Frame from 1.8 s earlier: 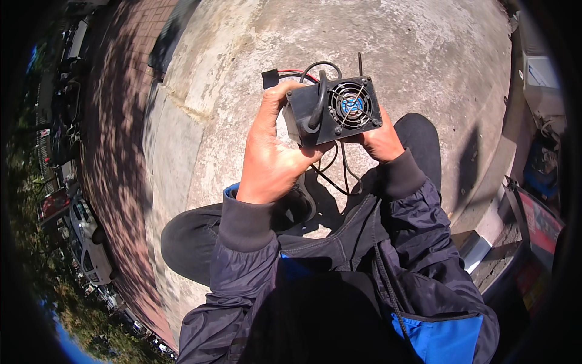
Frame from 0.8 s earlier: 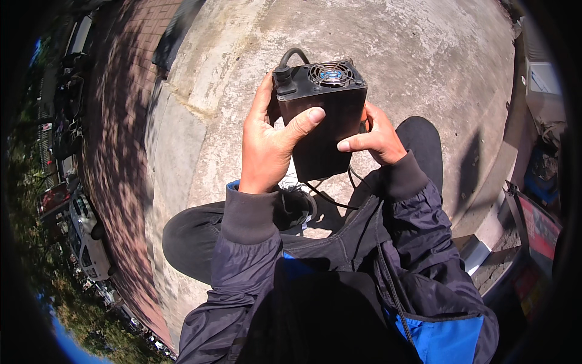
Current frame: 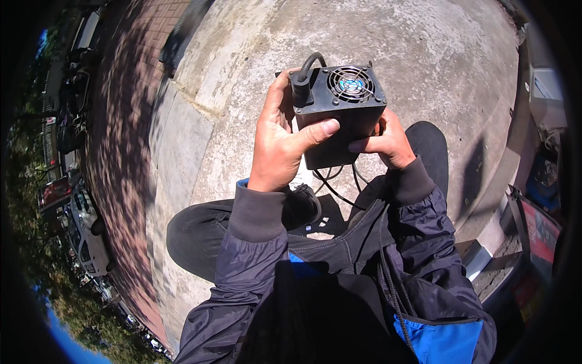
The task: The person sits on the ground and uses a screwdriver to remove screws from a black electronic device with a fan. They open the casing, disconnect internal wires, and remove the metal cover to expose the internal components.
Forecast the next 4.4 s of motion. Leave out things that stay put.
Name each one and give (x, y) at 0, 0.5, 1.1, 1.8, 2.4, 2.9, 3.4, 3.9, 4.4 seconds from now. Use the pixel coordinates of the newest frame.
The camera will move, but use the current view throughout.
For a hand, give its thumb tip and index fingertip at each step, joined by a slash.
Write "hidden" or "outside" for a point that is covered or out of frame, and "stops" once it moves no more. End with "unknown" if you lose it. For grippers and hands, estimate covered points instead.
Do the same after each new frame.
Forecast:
black battery charger with fan: (336, 115) (340, 107) (335, 119) (271, 98) (280, 136) (283, 148) (274, 149) stops
orange and black screwdriver: (376, 127) (376, 69) (380, 106) (374, 100) (339, 127) (335, 148) (327, 152) stops
black vented end plate: hidden hidden hidden (310, 107) (302, 141) (307, 161) (300, 161) stops
left hand: (338, 126)/(306, 71) (339, 147)/(304, 69) (345, 126)/(326, 96) (254, 90)/(268, 84) (265, 130)/(276, 127) (270, 143)/(282, 139) (259, 146)/(270, 141) (255, 144)/(272, 142) (257, 141)/(272, 142)
right hand: (354, 148)/(348, 98) (348, 147)/(348, 96) (359, 117)/(351, 110) (366, 112)/(365, 98) (347, 141)/(348, 130) (340, 154)/(344, 152) (331, 161)/(335, 155) stops

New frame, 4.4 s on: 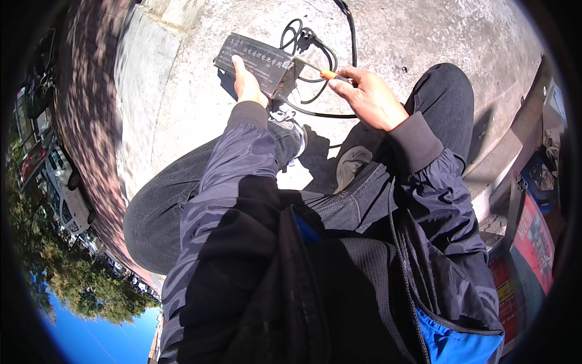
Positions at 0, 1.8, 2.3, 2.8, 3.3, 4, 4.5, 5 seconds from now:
orange and black screwdriver: (326, 74) (334, 70) (335, 62) (324, 46) (328, 46) (326, 44) (329, 45) (341, 39)
black vented end plate: (288, 80) (294, 79) (293, 75) (291, 65) stops
left hand: (233, 56)/(253, 57) (242, 53)/(257, 57) (238, 53)/(254, 56) (235, 50)/(253, 51) (235, 51)/(254, 51) (234, 52)/(255, 50) (234, 52)/(256, 50) (233, 51)/(256, 45)
right hand: (332, 84)/(336, 81) (337, 81)/(338, 72) (345, 53)/(348, 53) (336, 45)/(344, 29) (341, 47)/(343, 35) (344, 47)/(344, 23) (350, 52)/(342, 25) (361, 53)/(353, 28)

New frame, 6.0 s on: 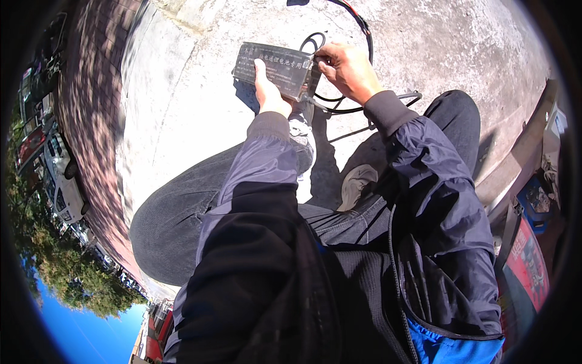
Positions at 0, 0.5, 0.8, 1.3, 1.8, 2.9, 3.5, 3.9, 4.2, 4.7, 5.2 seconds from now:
orange and black screwdriver: (329, 62) (374, 57) (372, 51) (355, 78) (355, 69) stops
left hand: (254, 61)/(277, 58) (255, 59)/(272, 60) stops
right hand: (323, 61)/(321, 54) (371, 38)/(373, 28) (389, 25)/(391, 13) (366, 77)/(364, 69) (369, 73)/(365, 64) (366, 72)/(362, 81) (360, 79)/(358, 70) (366, 73)/(359, 78) (364, 75)/(356, 75) (361, 80)/(355, 75) (361, 72)/(364, 57)

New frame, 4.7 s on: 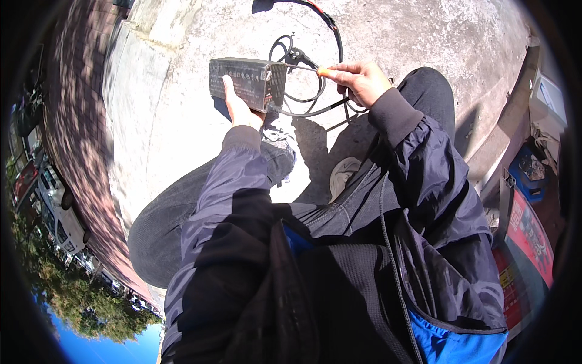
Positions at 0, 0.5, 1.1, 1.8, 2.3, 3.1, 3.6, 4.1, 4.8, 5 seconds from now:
orange and black screwdriver: (323, 71) (324, 69) (323, 68) (324, 66) (324, 66) (325, 63) (324, 63) (325, 63) (328, 58) (328, 42)
right hand: (331, 77)/(326, 73) (329, 70)/(331, 54) (331, 77)/(332, 65) (336, 63)/(341, 62) (333, 66)/(341, 53) (336, 66)/(339, 57) (337, 60)/(339, 49) (339, 62)/(338, 55) (341, 61)/(343, 49) (342, 49)/(337, 46)

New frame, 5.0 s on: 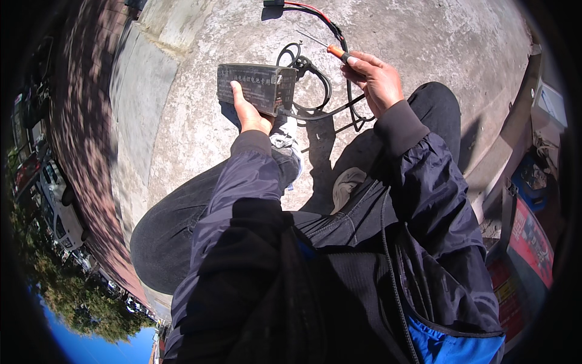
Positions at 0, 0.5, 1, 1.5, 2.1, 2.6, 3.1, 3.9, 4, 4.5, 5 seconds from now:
black battery charger with fan: (254, 87) (255, 88) (256, 87) (256, 87) (250, 87) (250, 87) (250, 88) (249, 80) (249, 81) (249, 74) (249, 74)
orange and black screwdriver: (335, 51) (306, 60) (325, 48) (331, 69) (318, 121) (317, 121) (316, 122) (320, 104) (321, 106) (324, 98) (324, 93)
black vented end plate: (286, 90) (288, 92) (290, 91) (288, 90) (279, 91) (280, 91) (279, 92) (278, 80) (279, 80) (278, 72) (278, 72)
right hand: (349, 58)/(344, 55) (300, 72)/(307, 77) (315, 61)/(319, 57) (334, 82)/(341, 76) (322, 128)/(328, 123) (319, 126)/(324, 122) (315, 125)/(316, 131) (326, 99)/(335, 97) (327, 105)/(334, 103) (334, 97)/(342, 82) (339, 97)/(339, 84)

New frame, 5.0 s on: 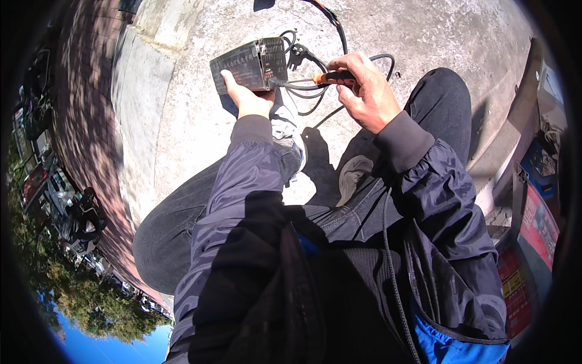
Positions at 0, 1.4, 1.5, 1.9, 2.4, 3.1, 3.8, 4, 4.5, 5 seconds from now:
orange and black screwdriver: (320, 79) (322, 81) (322, 82) (336, 45) hidden hidden hidden hidden hidden hidden
black vented end plate: (275, 62) (275, 64) (274, 65) (276, 65) (280, 65) (287, 67) (291, 66) (290, 61) (298, 60) (310, 66)
right hand: (336, 82)/(336, 69) (336, 81)/(335, 67) (335, 84)/(332, 72) (351, 49)/(353, 36) (295, 85)/(297, 80) (296, 86)/(303, 85) (311, 51)/(315, 51) (280, 65)/(300, 47) (285, 76)/(305, 44) (288, 83)/(316, 54)

